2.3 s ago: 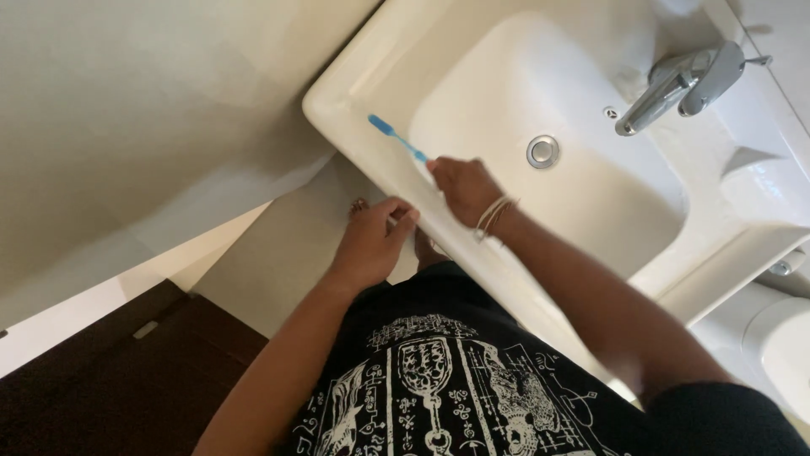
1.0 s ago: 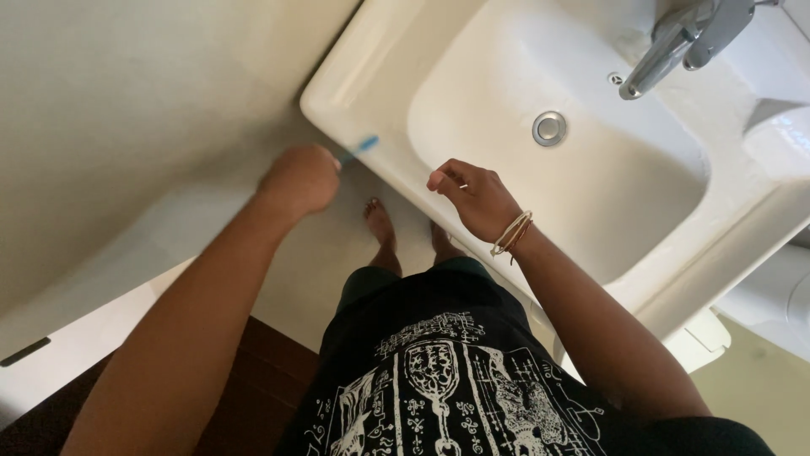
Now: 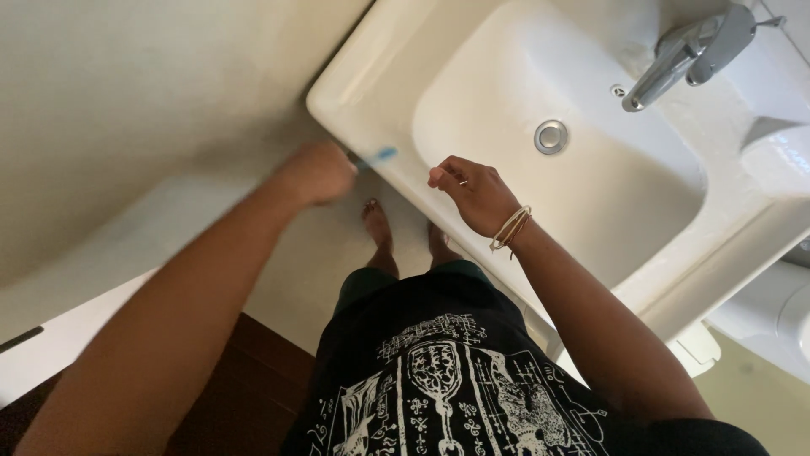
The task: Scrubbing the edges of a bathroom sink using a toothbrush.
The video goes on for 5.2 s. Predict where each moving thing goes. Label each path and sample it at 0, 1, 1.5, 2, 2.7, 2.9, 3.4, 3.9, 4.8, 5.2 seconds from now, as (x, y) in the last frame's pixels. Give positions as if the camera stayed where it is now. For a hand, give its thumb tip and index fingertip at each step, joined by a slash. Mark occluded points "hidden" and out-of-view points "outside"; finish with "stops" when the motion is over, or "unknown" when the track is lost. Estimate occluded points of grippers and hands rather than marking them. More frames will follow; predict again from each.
blue toothbrush: (358, 165) (337, 150) (304, 119) (302, 110) (344, 150) (340, 154) (380, 158) (394, 150) (376, 61) (378, 47)
left hand: (349, 169)/(336, 184) (323, 158)/(310, 168) (294, 150)/(286, 159) (294, 147)/(288, 154) (322, 158)/(310, 164) (330, 163)/(319, 173) (379, 178)/(385, 199) (388, 180)/(395, 179) (379, 197)/(384, 190) (379, 186)/(385, 179)
right hand: (433, 171)/(436, 184) (434, 167)/(436, 182) (433, 172)/(437, 187) (429, 176)/(433, 188) (430, 181)/(434, 193) (432, 178)/(437, 190) (394, 205)/(400, 202) (429, 178)/(425, 174) (399, 46)/(409, 44) (400, 34)/(416, 28)

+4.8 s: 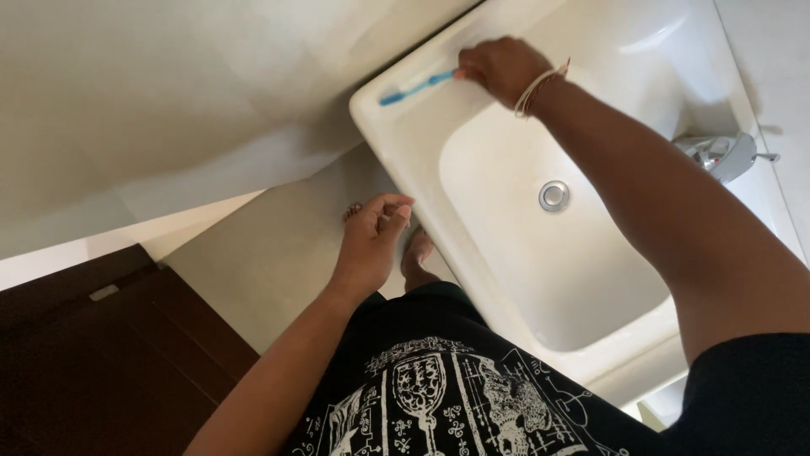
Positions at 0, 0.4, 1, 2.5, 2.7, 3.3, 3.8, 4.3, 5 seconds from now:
blue toothbrush: (432, 81) (437, 69) (430, 80) (456, 68) (450, 85) (479, 48) (468, 50) (483, 49) (485, 58)
left hand: (407, 212)/(411, 206) (411, 202)/(416, 196) (415, 202)/(419, 195) (423, 191)/(428, 186) (424, 190)/(429, 185) stops
right hand: (459, 75)/(467, 76) (463, 64)/(478, 63) (457, 67)/(474, 65) (485, 55)/(501, 57) (481, 63)/(494, 66) (507, 49)/(521, 54) (496, 48)/(509, 54) (510, 46)/(535, 50) (514, 46)/(533, 48)

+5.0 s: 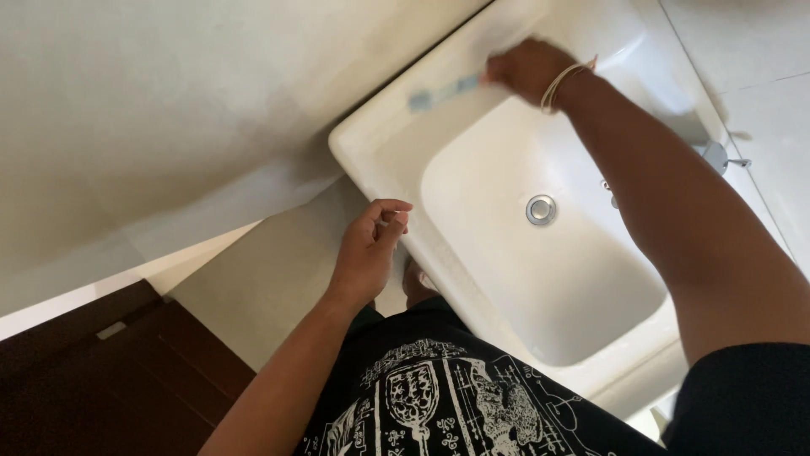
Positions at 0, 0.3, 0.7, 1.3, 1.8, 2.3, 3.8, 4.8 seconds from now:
blue toothbrush: (458, 86) (465, 60) (457, 91) (478, 56) (462, 156) (430, 198) (439, 150) (447, 178)
left hand: (403, 217)/(412, 210) (407, 217)/(415, 207) (407, 214)/(415, 208) (408, 217)/(416, 211) (397, 232)/(404, 225) (381, 243)/(387, 237) (386, 230)/(394, 224) (395, 225)/(402, 220)
right hand: (484, 73)/(504, 73) (488, 51)/(511, 53) (482, 72)/(500, 69) (505, 59)/(517, 59) (489, 145)/(505, 158) (452, 201)/(462, 219) (463, 166)/(466, 170) (474, 193)/(474, 195)

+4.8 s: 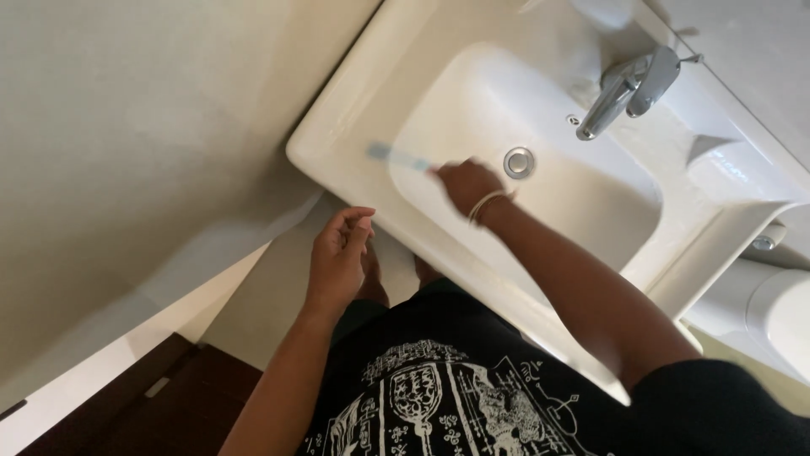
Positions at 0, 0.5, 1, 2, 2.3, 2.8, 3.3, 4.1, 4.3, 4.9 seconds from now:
blue toothbrush: (414, 162) (418, 178) (403, 159) (446, 101) (434, 99) (456, 92) (449, 83) (426, 117) (423, 125) (421, 105)
left hand: (368, 221)/(375, 214) (375, 223)/(383, 218) (369, 227)/(376, 219) (371, 221)/(379, 215) (372, 221)/(380, 213) (371, 216)/(379, 208) (371, 213)/(380, 208) (377, 209)/(386, 204) (380, 199)/(387, 193) (393, 182)/(400, 176)
right hand: (443, 169)/(446, 171) (442, 179)/(456, 192) (426, 159)/(448, 172) (459, 138)/(452, 123) (444, 126)/(452, 131) (455, 122)/(462, 128) (457, 113)/(463, 113) (451, 133)/(458, 142) (451, 133)/(466, 147) (454, 112)/(454, 111)

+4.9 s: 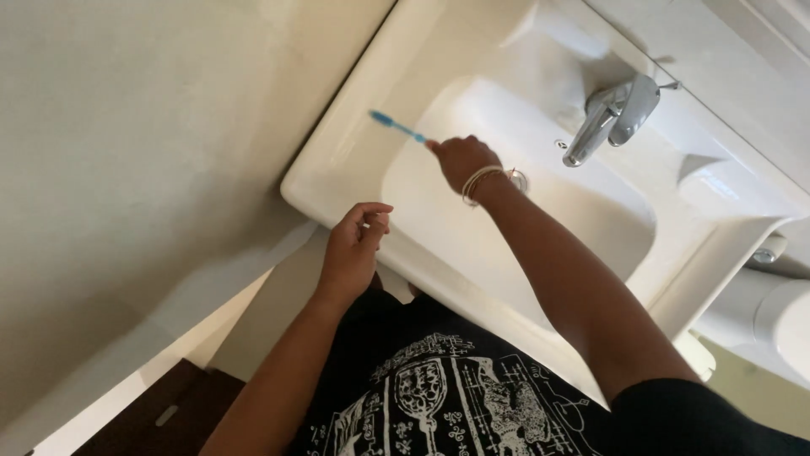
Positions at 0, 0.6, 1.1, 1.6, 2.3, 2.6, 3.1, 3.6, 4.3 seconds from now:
blue toothbrush: (413, 134) (436, 122) (414, 140) (404, 141) (358, 130) (344, 99) (389, 135) (412, 91) (389, 76)
left hand: (383, 217)/(391, 210) (378, 201)/(386, 195) (375, 194)/(383, 188) (396, 195)/(397, 191) (351, 137)/(342, 142) (332, 115)/(328, 118) (377, 151)/(376, 164) (398, 195)/(396, 184) (371, 204)/(371, 189)
right hand: (444, 141)/(445, 139) (462, 142)/(462, 138) (444, 153)/(448, 152) (430, 161)/(430, 162) (439, 181)/(422, 198) (440, 196)/(420, 215) (394, 196)/(390, 192) (444, 97)/(449, 99) (413, 54)/(432, 45)

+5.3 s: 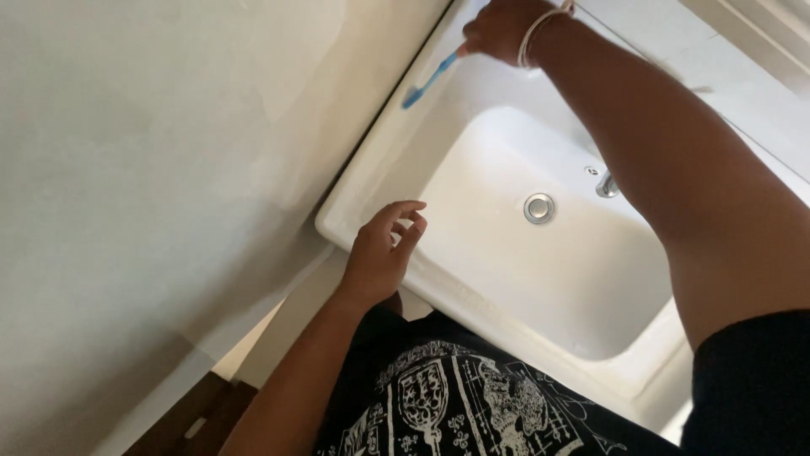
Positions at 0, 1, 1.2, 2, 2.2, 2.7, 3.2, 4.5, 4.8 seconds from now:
blue toothbrush: (443, 67) (452, 62) (449, 59) (461, 54) (468, 53) (474, 105) (468, 136) (601, 191) (610, 204)
left hand: (426, 223)/(424, 206) (423, 220)/(420, 205) (429, 219)/(427, 204) (435, 218)/(434, 202) (439, 217)/(437, 202) (448, 215)/(446, 201) (447, 221)/(447, 206) (531, 254)/(529, 240) (546, 258)/(543, 244)
right hand: (472, 64)/(478, 52) (472, 61)/(492, 53) (477, 59)/(488, 49) (484, 57)/(500, 48) (497, 60)/(497, 55) (499, 123)/(505, 128) (502, 163)/(491, 146) (618, 218)/(605, 231) (624, 232)/(606, 244)

